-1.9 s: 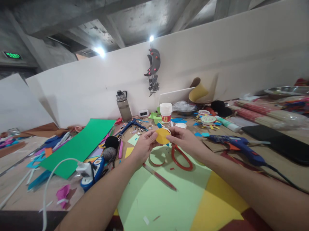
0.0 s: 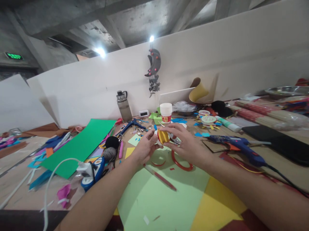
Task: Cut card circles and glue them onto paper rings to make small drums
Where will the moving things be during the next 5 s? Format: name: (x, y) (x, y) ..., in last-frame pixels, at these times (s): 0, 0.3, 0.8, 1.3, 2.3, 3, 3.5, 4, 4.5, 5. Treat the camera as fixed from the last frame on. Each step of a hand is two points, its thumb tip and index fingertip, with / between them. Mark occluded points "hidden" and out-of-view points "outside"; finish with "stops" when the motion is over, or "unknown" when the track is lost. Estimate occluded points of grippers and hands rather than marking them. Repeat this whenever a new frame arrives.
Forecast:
small yellow-topped paper drum: (163, 136) (162, 135) (162, 137) (161, 135) (159, 136) (129, 119) (135, 123) (142, 126) (132, 123) (119, 122)
small green-topped paper drum: (158, 159) (158, 159) (158, 159) (158, 159) (158, 159) (155, 156) (156, 149) (153, 148) stops
left hand: (158, 134)/(162, 130) (155, 131)/(162, 130) (159, 133)/(162, 131) (161, 136)/(158, 131) (159, 133)/(159, 132) (127, 118)/(127, 119) (133, 122)/(133, 122) (141, 124)/(140, 124) (130, 121)/(130, 122) (117, 119)/(118, 120)
right hand: (165, 142)/(157, 129) (168, 136)/(163, 127) (168, 136)/(166, 127) (167, 136)/(164, 132) (166, 134)/(164, 133) (159, 163)/(154, 145) (159, 156)/(157, 144) (167, 138)/(165, 135) (179, 125)/(177, 125) (178, 126)/(176, 126)

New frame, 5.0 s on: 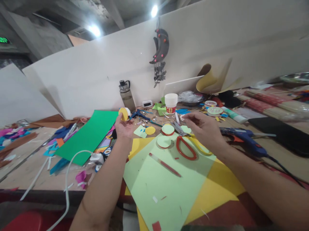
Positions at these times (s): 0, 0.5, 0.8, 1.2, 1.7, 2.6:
small yellow-topped paper drum: (124, 114) (161, 131) (166, 139) (167, 139) (159, 130) (155, 129)
left hand: (122, 112)/(123, 113) (163, 129)/(160, 125) (169, 138)/(166, 130) (168, 136)/(167, 131) (160, 125)/(158, 123) (155, 124)/(154, 123)
right hand: (184, 119)/(182, 119) (182, 122)/(178, 123) (180, 125)/(177, 126) (179, 125)/(176, 126) (179, 126)/(175, 127) (177, 128)/(174, 129)

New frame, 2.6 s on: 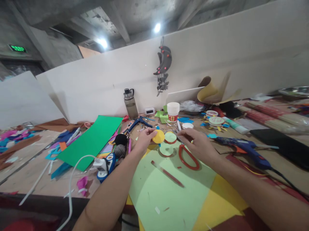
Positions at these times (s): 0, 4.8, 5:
small yellow-topped paper drum: (158, 137) (152, 141) (152, 141)
lime green card with cut-outs: (162, 116) (153, 107) (155, 108)
white glue jar with red label: (173, 112) (180, 109) (180, 110)
left hand: (158, 131)/(157, 131) (150, 105)/(151, 105) (147, 107)/(146, 106)
right hand: (180, 136)/(177, 137) (176, 109)/(183, 104) (179, 107)/(183, 103)

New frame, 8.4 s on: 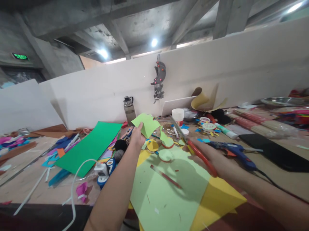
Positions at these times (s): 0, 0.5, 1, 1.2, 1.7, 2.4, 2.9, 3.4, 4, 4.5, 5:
lime green card with cut-outs: (148, 125) (148, 125) (147, 124) (147, 124) (152, 126) (152, 129) (157, 133) (160, 133) (164, 133) (166, 131) (155, 116)
scissors with red and yellow handles: (188, 142) (180, 148) (179, 146) (178, 147) (180, 144) (186, 149) (183, 147) (186, 140) (186, 144) (185, 143) (179, 148)
left hand: (143, 122)/(142, 118) (143, 122)/(143, 118) (142, 123)/(143, 119) (142, 122)/(144, 119) (148, 124)/(149, 121) (148, 126)/(149, 123) (150, 128)/(151, 125) (154, 130)/(155, 127) (154, 129)/(155, 125) (162, 128)/(161, 121) (150, 118)/(150, 116)
right hand: (188, 155)/(185, 147) (178, 157)/(184, 162) (179, 154)/(177, 156) (179, 155)/(175, 152) (177, 149)/(183, 159) (185, 150)/(187, 157) (184, 146)/(182, 157) (186, 139)/(185, 150) (180, 145)/(179, 139) (179, 145)/(176, 139) (177, 155)/(174, 142)

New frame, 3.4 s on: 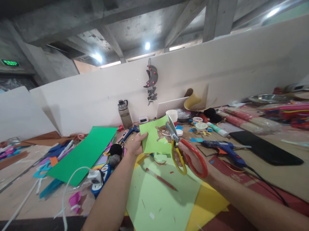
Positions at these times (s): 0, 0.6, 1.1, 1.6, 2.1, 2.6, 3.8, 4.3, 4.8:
lime green card with cut-outs: (154, 136) (158, 136) (159, 134) (148, 119) (152, 137) (156, 142) (143, 125) (146, 124) (147, 126)
scissors with red and yellow handles: (178, 142) (178, 145) (177, 145) (173, 150) (175, 138) (172, 138) (173, 144) stops
left hand: (148, 133)/(150, 130) (148, 132)/(149, 128) (155, 131)/(154, 124) (143, 121)/(143, 120) (139, 125)/(142, 123) (146, 130)/(149, 126) (147, 126)/(142, 121) (150, 128)/(145, 121) (151, 129)/(146, 121)
right hand: (177, 141)/(178, 152) (172, 147)/(172, 141) (171, 147)/(169, 142) (171, 158)/(168, 144) (173, 135)/(173, 140) (160, 144)/(167, 139) (165, 146)/(169, 148) (164, 148)/(172, 153) (164, 147)/(171, 152)

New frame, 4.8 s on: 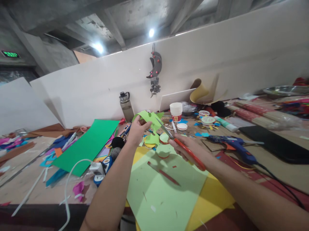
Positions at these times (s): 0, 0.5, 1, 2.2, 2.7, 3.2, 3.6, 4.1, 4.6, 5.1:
left hand: (153, 122)/(148, 114) (153, 122)/(148, 114) (153, 122)/(148, 114) (158, 125)/(153, 116) (159, 126)/(155, 118) (152, 122)/(146, 115) (154, 122)/(149, 115) stops
right hand: (167, 141)/(174, 146) (168, 140)/(174, 146) (167, 140)/(173, 146) (165, 143)/(170, 146) (167, 142)/(172, 147) (166, 144)/(172, 146) (166, 145)/(172, 150) stops

